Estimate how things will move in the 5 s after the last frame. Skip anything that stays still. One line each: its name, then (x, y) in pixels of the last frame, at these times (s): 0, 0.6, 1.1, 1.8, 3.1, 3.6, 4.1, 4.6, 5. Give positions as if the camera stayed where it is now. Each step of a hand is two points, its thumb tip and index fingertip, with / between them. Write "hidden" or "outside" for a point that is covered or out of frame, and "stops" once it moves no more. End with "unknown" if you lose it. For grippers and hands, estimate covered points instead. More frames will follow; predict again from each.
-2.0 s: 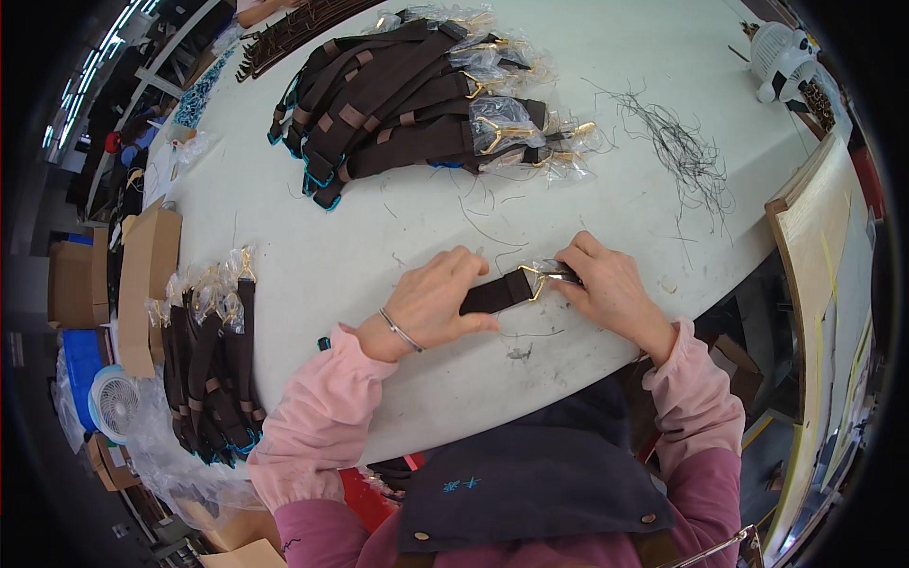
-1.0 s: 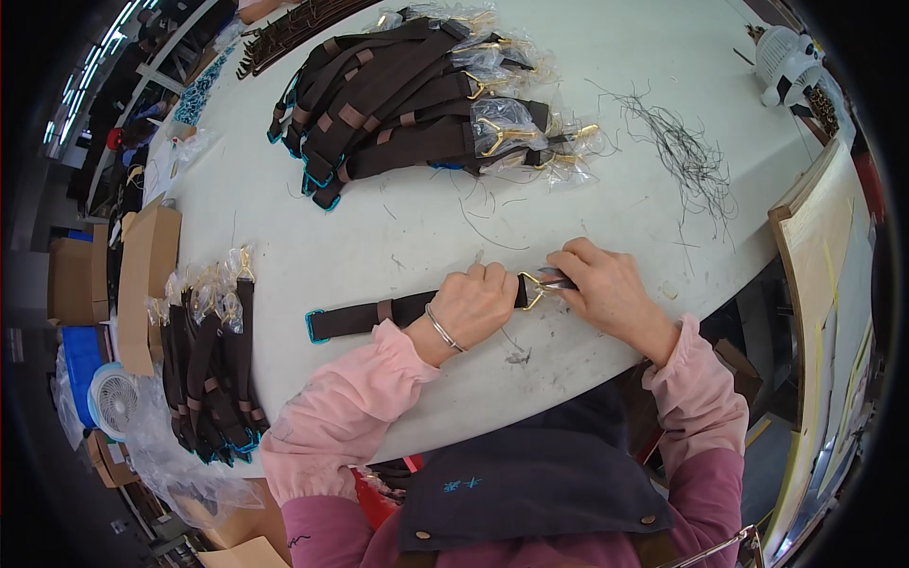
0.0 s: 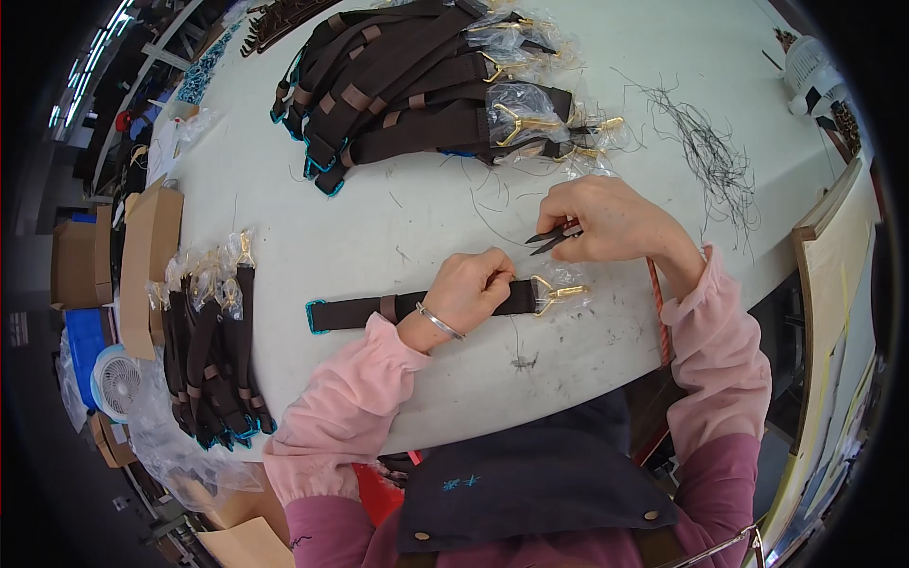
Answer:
black thread snips: (555, 236) (544, 268) (542, 268) (552, 260) (549, 285) (575, 257) (556, 280) stops
brown strap with gold clasp: (430, 305) (432, 305) (433, 305) (432, 307) (468, 319) (473, 314) (476, 316) (475, 316) (480, 321)
left hand: (504, 275)/(508, 274) (503, 275)/(506, 275) (502, 276)/(505, 278) (499, 270)/(503, 277) (509, 246)/(514, 254) (521, 261)/(512, 263) (525, 268)/(517, 274) (527, 270)/(520, 275) (535, 268)/(526, 275)
right hand: (562, 259)/(556, 241) (557, 278)/(548, 269) (554, 278)/(550, 270) (561, 282)/(558, 268) (555, 303)/(568, 296) (575, 269)/(589, 254) (563, 297)/(577, 287) (572, 298)/(573, 293) (563, 299)/(571, 289)

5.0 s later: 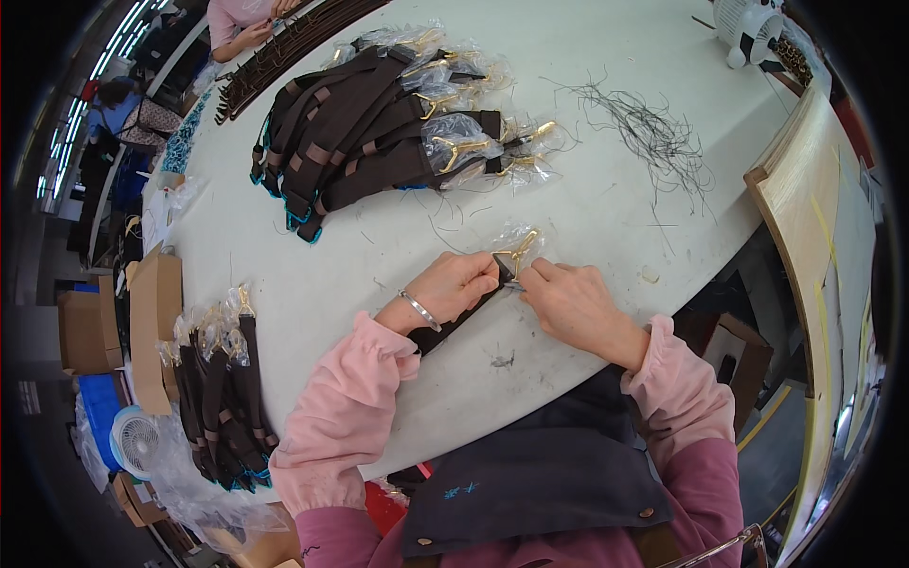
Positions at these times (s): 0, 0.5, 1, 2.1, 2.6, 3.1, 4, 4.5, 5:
black thread snips: (517, 285) (534, 236) (552, 297) (628, 191) (579, 216) (521, 247) (514, 229) (514, 250) (516, 258)
brown strap with gold clasp: (443, 324) (432, 317) (416, 368) stops
brown strap with gold clasp: hidden hidden hidden hidden (374, 175) (416, 284) (401, 305) (404, 307) (403, 320)
left hand: (495, 275)/(489, 283) (449, 337)/(435, 284) (408, 389)/(411, 349) (356, 150)/(340, 133) (350, 203)/(361, 167) (420, 306)/(438, 275) (474, 254)/(470, 255) (478, 276)/(466, 259) (478, 324)/(471, 300)
right hand: (530, 299)/(534, 288) (530, 252)/(539, 236) (535, 311)/(545, 292) (623, 201)/(618, 182) (455, 155)/(448, 105) (521, 258)/(510, 237) (519, 252)/(520, 229) (525, 265)/(518, 247) (511, 278)/(498, 275)

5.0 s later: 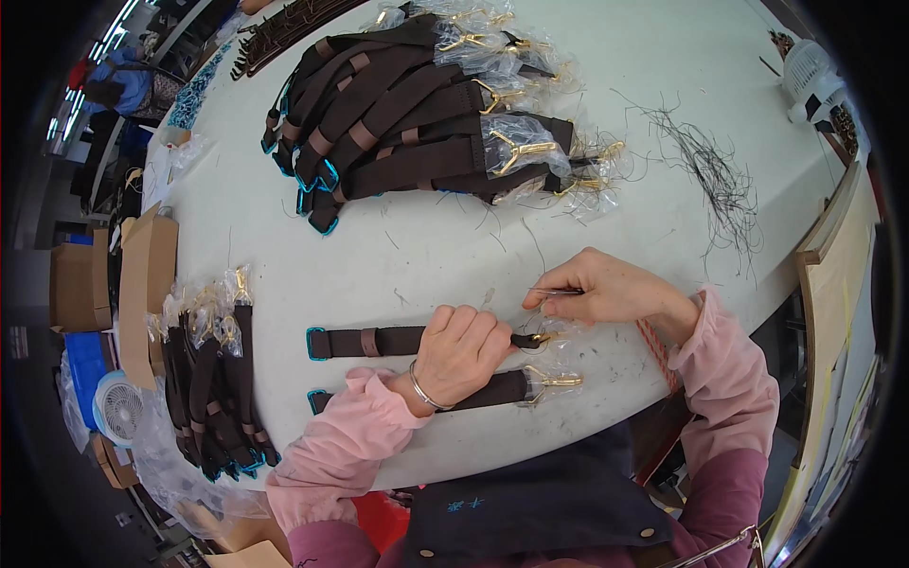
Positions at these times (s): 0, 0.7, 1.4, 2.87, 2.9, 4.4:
black thread snips: (560, 293) (589, 220) (544, 288) (530, 294) (530, 294) (573, 265)
brown strap with gold clasp: (423, 339) (427, 332) (423, 331) (422, 332) (422, 332) (448, 320)
left hand: (503, 353)/(503, 331) (509, 340)/(511, 304) (510, 289)/(508, 290) (502, 281)/(502, 281) (502, 281)/(502, 281) (520, 310)/(518, 295)
right hand: (552, 315)/(536, 306) (595, 235)/(603, 217) (557, 303)/(556, 287) (545, 304)/(545, 293) (545, 305)/(544, 293) (576, 277)/(581, 256)

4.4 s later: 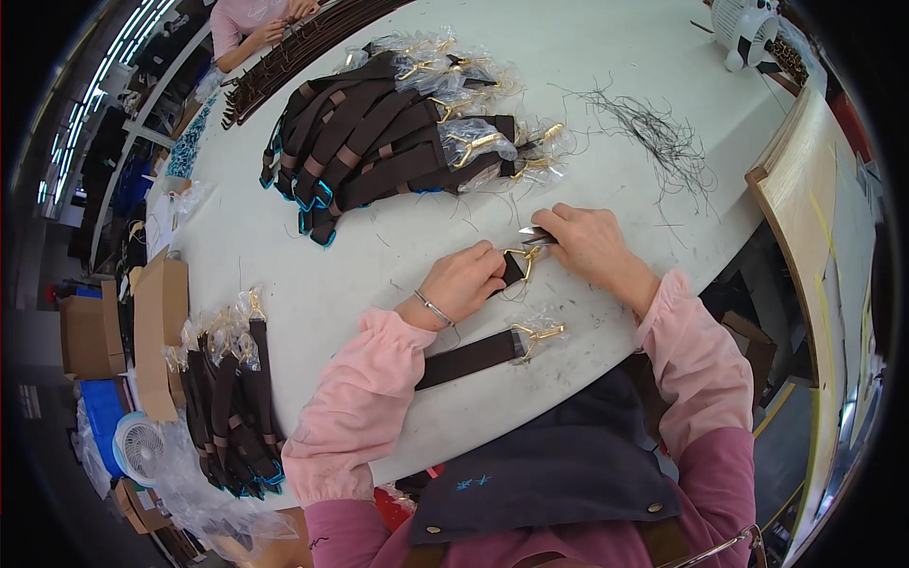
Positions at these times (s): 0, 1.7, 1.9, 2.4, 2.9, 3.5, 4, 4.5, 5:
black thread snips: (538, 236) (523, 284) (520, 285) (544, 216) (528, 248) (513, 261) (506, 250) stops
brown strap with gold clasp: (439, 302) (439, 304) (444, 312) (435, 291) (419, 303) stops
left hand: (501, 284)/(496, 271) (499, 282)/(497, 279) (500, 263)/(495, 258) (451, 282)/(458, 267) (482, 274)/(478, 266) (480, 256)/(480, 255) (480, 261)/(483, 260) (479, 277)/(479, 266) (477, 272)/(480, 262)
right hand: (544, 245)/(543, 226) (535, 298)/(538, 283) (534, 299)/(538, 277) (532, 240)/(549, 228) (528, 258)/(540, 244) (519, 268)/(525, 248) (520, 257)/(514, 245) stops

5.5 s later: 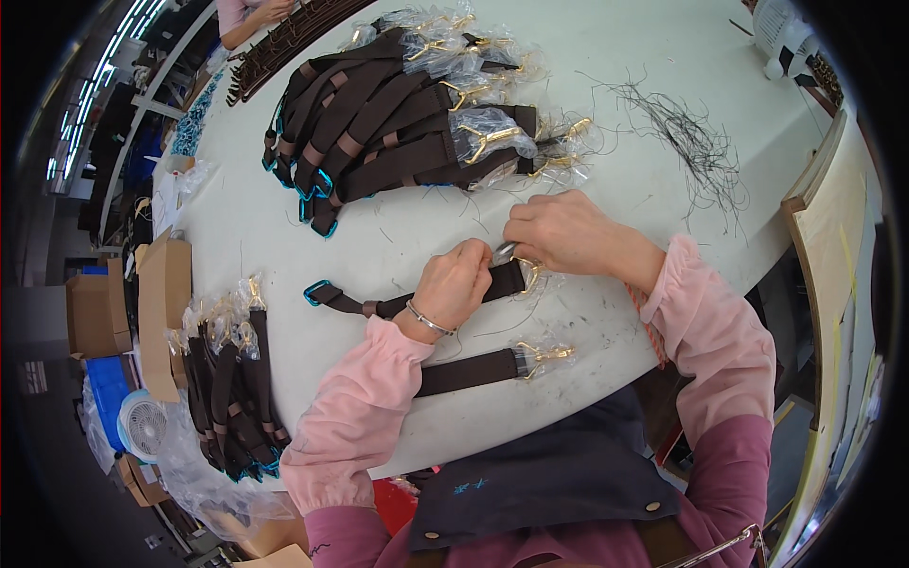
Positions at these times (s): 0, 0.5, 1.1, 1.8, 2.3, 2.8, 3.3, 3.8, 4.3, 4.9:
black thread snips: (507, 248) (545, 245) (536, 284) (530, 275) (530, 274) (529, 279) (525, 279) (525, 280) (524, 275) (527, 269)
left hand: (481, 264)/(482, 259) (516, 286)/(501, 264) (511, 260)/(506, 265) (515, 260)/(511, 267) (510, 258)/(504, 261) (500, 277)/(497, 267) (503, 283)/(498, 269) (502, 280)/(496, 274) (501, 281)/(496, 275) (497, 289)/(493, 270)
right hand: (524, 259)/(526, 245) (554, 259)/(555, 241) (543, 302)/(547, 283) (554, 297)/(554, 291) (549, 293)/(552, 287) (535, 293)/(547, 288) (532, 296)/(545, 288) (533, 296)/(543, 286) (533, 294)/(544, 286) (536, 285)/(547, 272)

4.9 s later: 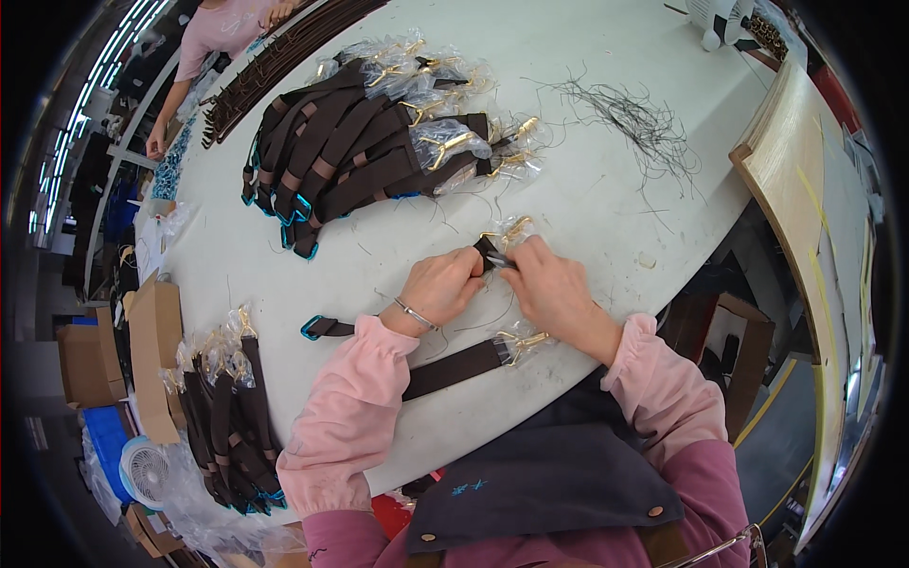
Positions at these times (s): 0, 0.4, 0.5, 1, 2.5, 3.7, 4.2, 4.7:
black thread snips: (503, 261) (524, 204) (526, 174) (531, 299) (606, 107) (441, 167) (537, 242) (527, 250)
brown strap with gold clasp: (413, 308) (401, 281) (389, 265) (414, 366) hidden hidden hidden hidden
brown strap with gold clasp: hidden hidden hidden hidden hidden (357, 160) (416, 324) (419, 321)
left hand: (478, 286)/(471, 268) (383, 299)/(375, 290) (365, 287)/(360, 288) (358, 402)/(342, 375) (338, 192)/(326, 184) (323, 149)/(325, 134) (404, 328)/(392, 344) (416, 316)/(391, 309)
right hand: (513, 275)/(521, 260) (517, 222)/(529, 201) (518, 201)/(537, 191) (522, 318)/(537, 295) (605, 116)/(606, 104) (402, 213)/(404, 148) (541, 252)/(552, 244) (527, 264)/(530, 254)

